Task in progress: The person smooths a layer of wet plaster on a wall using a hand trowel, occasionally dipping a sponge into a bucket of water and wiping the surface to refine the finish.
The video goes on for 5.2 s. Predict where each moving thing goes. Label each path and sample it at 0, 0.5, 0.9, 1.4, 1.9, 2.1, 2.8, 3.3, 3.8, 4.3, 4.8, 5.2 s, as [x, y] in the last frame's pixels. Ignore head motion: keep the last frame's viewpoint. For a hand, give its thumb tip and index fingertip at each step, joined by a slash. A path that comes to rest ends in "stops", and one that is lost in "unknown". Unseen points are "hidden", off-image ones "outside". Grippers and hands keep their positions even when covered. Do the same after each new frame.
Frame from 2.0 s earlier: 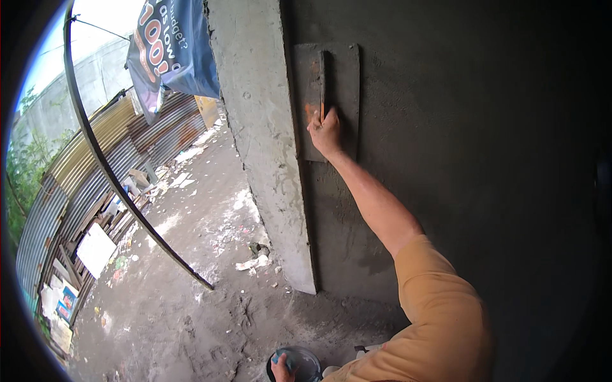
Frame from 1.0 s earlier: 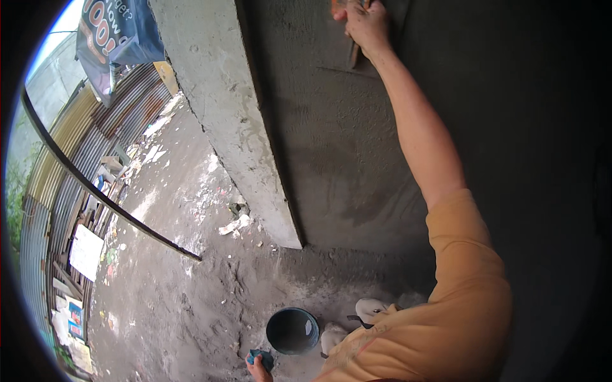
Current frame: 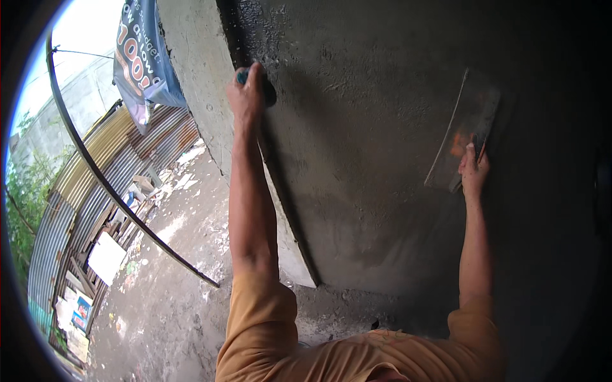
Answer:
rectangular plastering trowel with orange handle: [466, 132] [281, 62] [298, 147] [283, 102] [293, 73] [350, 120] [310, 139] [308, 143] [307, 160] [273, 37] [297, 148] [282, 39]
blue-green sponge: [257, 86] [273, 314] [265, 366] [269, 346] [252, 349] [253, 355] [297, 244] [325, 188] [370, 224] [454, 268] [438, 264] [427, 250]
left hand: [262, 69]/[264, 80] [282, 301]/[280, 305] [271, 360]/[265, 362] [274, 343]/[271, 345] [253, 342]/[251, 344] [259, 350]/[258, 352] [289, 231]/[288, 223] [310, 167]/[307, 170] [316, 181]/[308, 176] [278, 37]/[265, 27] [300, 149]/[291, 151] [278, 17]/[260, 10]
right hand: [473, 146]/[467, 148] [275, 39]/[297, 43] [289, 152]/[297, 156] [277, 103]/[286, 106] [280, 60]/[297, 60] [343, 125]/[351, 132] [304, 144]/[308, 152] [321, 219]/[330, 178] [379, 227]/[365, 221] [467, 264]/[459, 255] [446, 257]/[438, 252] [431, 244]/[432, 231]

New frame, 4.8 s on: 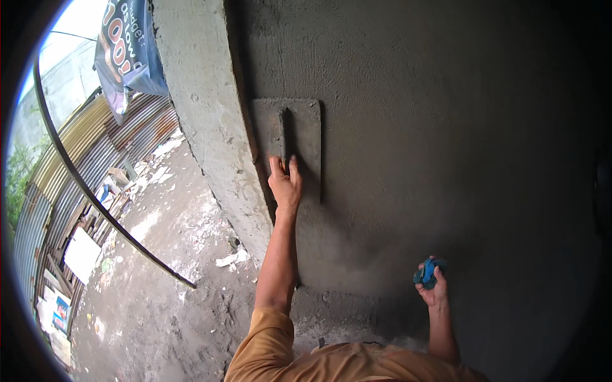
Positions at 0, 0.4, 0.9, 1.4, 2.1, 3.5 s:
rectangular plastering trowel with orange handle: [288, 151] [283, 28] [305, 185] [317, 122] [272, 44] [273, 23]
blue-green sponge: [429, 272] [424, 262] [262, 29] [488, 246] [421, 280] [401, 271]
left hand: [291, 153]/[281, 154] [283, 3]/outside [311, 195]/[296, 179] [317, 132]/[305, 105] [270, 39]/[253, 29] outside
right hand: [438, 266]/[429, 261] [428, 256]/[429, 243] [252, 43]/[272, 40] [496, 234]/[490, 234] [425, 273]/[419, 262] [393, 275]/[400, 275]

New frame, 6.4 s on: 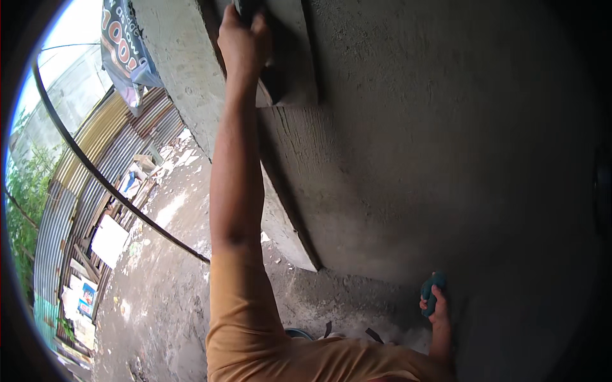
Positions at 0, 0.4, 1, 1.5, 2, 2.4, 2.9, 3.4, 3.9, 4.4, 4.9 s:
rectangular plastering trowel with orange handle: [268, 38] [250, 10] [273, 52] [265, 41] [312, 110] [296, 18] [298, 12] outside [305, 110] [365, 76] [341, 140]
blue-green sponge: [431, 293] [430, 294] [428, 284] [439, 296] [447, 288] [444, 284] [453, 286] hidden [506, 143] [471, 292] [444, 284]
left hand: [260, 12]/[248, 10] outside [276, 47]/[259, 35] outside [314, 124]/[294, 99] outside outside outside [304, 119]/[289, 105] [359, 87]/[348, 62] [334, 148]/[317, 130]
right hand: [434, 288]/[433, 277] [433, 287]/[433, 276] [424, 283]/[431, 266] [440, 291]/[444, 280] [444, 287]/[450, 268] [442, 282]/[448, 266] [472, 274]/[461, 266] unknown

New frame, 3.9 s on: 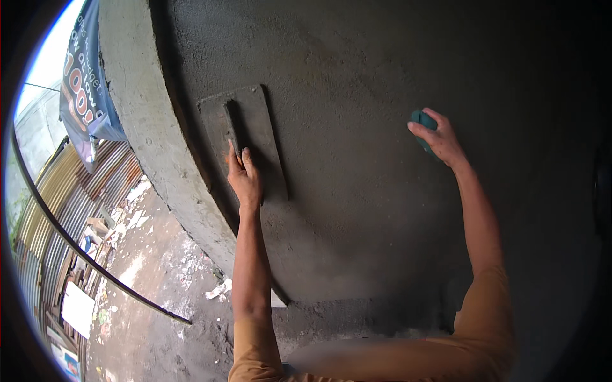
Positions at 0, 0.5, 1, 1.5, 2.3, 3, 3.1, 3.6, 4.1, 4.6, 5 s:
rectangular plastering trowel with orange handle: [245, 143] [290, 105] [278, 163] outside hidden outside outside [241, 282] [216, 286] [244, 272] [260, 224]
blue-green sponge: [423, 129] [440, 273] [412, 274] [373, 335] [340, 350] [311, 359] [334, 345] [307, 225] [375, 291] [376, 251] [442, 271]
left hand: [245, 150]/[232, 141] [286, 115]/[275, 96] [273, 171]/[257, 158] outside unknown
right hand: [410, 125]/[421, 112] [433, 267]/[437, 264] [401, 271]/[403, 268] [366, 337]/[365, 332] [294, 379]/[288, 372] [302, 355]/[299, 358] [322, 347]/[320, 345] [307, 233]/[306, 223] [367, 297]/[362, 293] [371, 256]/[374, 248] [438, 277]/[443, 271]

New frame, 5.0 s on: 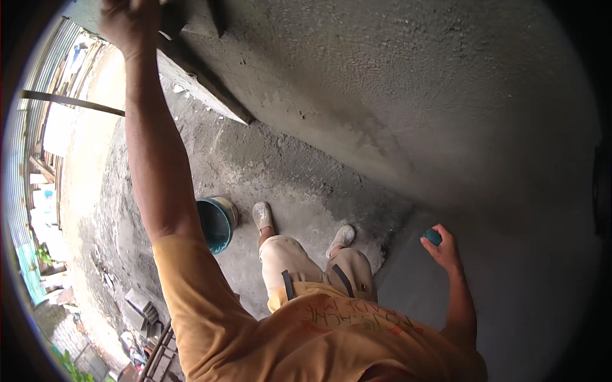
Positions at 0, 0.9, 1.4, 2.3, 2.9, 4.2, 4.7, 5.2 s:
rectangular plastering trowel with orange handle: [177, 14] [223, 24] outside outside hidden hidden [239, 67] outside
blue-green sponge: [432, 237] [429, 248] [433, 245] [380, 237] [248, 113] [405, 217] [387, 251] [375, 213]
left hand: outside [224, 27]/[228, 38] outside outside unknown
right hand: [423, 240]/[432, 237] [432, 242]/[431, 233] [436, 237]/[434, 226] [375, 227]/[374, 224] [243, 117]/[255, 109] [396, 209]/[405, 210] [376, 251]/[387, 249] [362, 216]/[371, 213]

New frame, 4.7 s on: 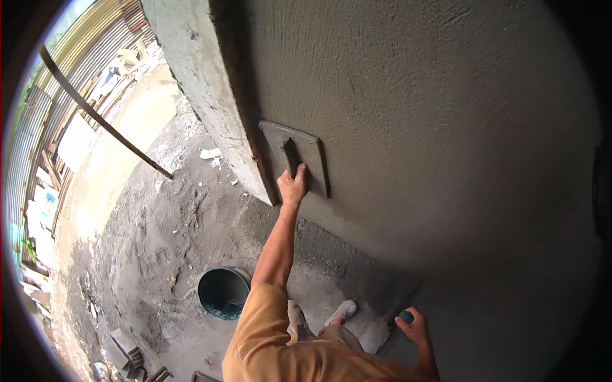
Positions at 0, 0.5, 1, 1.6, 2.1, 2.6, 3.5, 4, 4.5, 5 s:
rectangular plastering trowel with orange handle: [295, 159] [291, 74] [288, 70] [284, 131] [284, 36] [285, 142] [301, 79] [395, 69] [300, 174] [349, 170]
blue-green sponge: [405, 317] [398, 287] [407, 310] [392, 305] [411, 294] [398, 309] [413, 303] [406, 299] [404, 322] [425, 304]
left hand: [304, 164]/[299, 167] [296, 81]/[287, 97] [296, 82]/[285, 88] [286, 147]/[263, 130] outside [286, 156]/[264, 139] [292, 18]/[278, 15] [384, 86]/[332, 48] [316, 184]/[296, 168] [341, 190]/[327, 166]
right hand: [396, 318]/[404, 316] [389, 290]/[395, 287] [397, 312]/[404, 309] [384, 309]/[391, 303] [402, 297]/[409, 289] [390, 311]/[398, 305] [404, 306]/[412, 298] [396, 304]/[404, 295] [397, 327]/[405, 319] [416, 307]/[423, 301]

